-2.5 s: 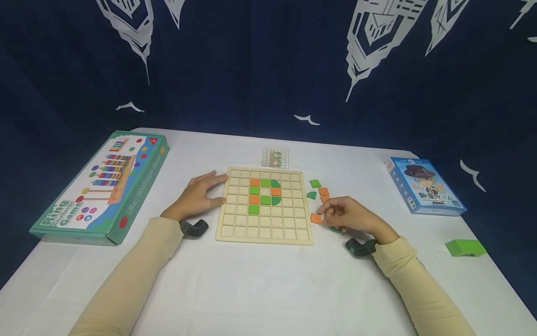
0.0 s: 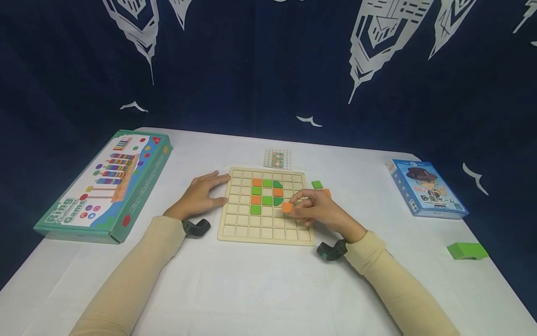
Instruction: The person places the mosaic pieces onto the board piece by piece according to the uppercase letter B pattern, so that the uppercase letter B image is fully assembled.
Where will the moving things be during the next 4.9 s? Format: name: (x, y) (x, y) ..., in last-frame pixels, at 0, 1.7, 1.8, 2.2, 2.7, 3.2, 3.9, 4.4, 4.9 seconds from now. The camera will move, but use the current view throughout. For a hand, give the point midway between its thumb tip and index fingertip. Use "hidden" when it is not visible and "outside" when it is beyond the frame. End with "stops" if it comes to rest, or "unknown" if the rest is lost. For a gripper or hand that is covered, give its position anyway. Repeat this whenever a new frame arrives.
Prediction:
orange square tile: (287, 207) (267, 211) stops
right hand: (297, 209) (276, 211) (277, 208) (295, 194) (318, 186) (320, 191) (321, 197) (322, 195) (313, 193)

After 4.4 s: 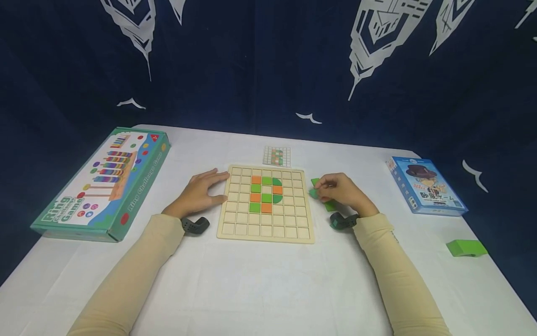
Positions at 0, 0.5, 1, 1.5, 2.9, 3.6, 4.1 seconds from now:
dark green quarter-circle tile: (314, 193) (307, 190) (291, 198) (280, 206) stops
right hand: (321, 192) (313, 190) (299, 198) (288, 204) (286, 208) (326, 187) (338, 182)

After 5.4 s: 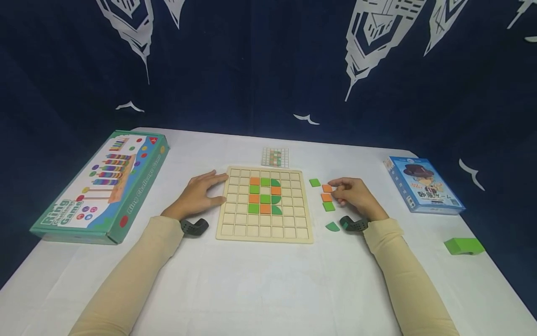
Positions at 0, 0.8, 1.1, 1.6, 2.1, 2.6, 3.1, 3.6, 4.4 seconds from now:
orange square tile: (327, 189) (326, 182) (317, 181) (298, 187) (278, 195) (262, 207) (257, 214) (254, 218) (253, 219)
right hand: (336, 190) (333, 184) (326, 184) (307, 190) (288, 198) (271, 209) (266, 216) stops

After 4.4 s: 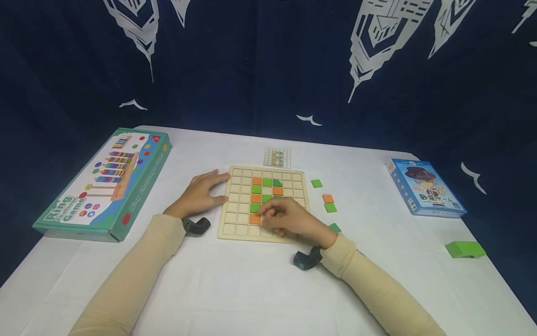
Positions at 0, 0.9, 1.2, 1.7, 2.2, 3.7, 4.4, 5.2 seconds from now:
light green square tile: (330, 207) (330, 207) (330, 207) (332, 207) (331, 207) (312, 207) (283, 216) (263, 226)
right hand: (267, 220) (334, 214) (342, 213) (343, 210) (339, 208) (319, 210) (292, 219) (271, 229)

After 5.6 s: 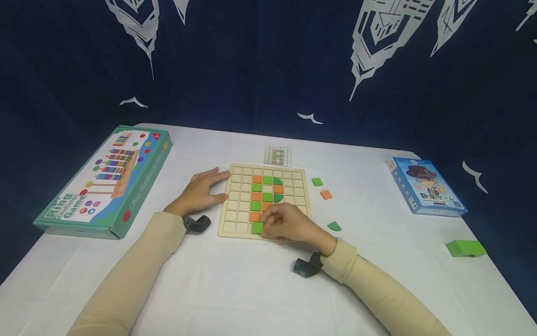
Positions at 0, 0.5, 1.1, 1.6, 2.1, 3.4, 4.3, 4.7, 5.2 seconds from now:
orange square tile: (326, 194) (326, 194) (326, 194) hidden hidden (326, 195) (325, 191) (320, 188) (305, 189)
right hand: (268, 231) (266, 230) (266, 227) (291, 199) (326, 181) (335, 194) (335, 194) (331, 189) (315, 191)

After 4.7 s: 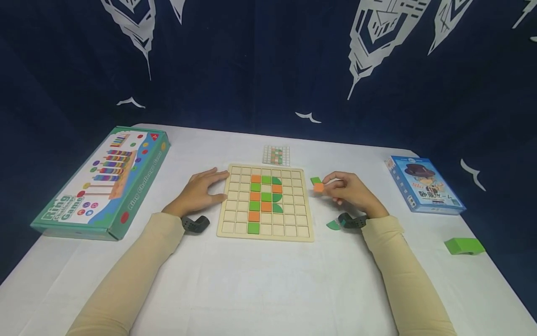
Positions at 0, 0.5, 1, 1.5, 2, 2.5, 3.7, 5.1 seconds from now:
orange square tile: (319, 188) (304, 188) (286, 202) (276, 216) (269, 227) stops
right hand: (329, 188) (314, 190) (297, 204) (286, 217) (280, 227) (278, 230) (308, 216) (341, 223)

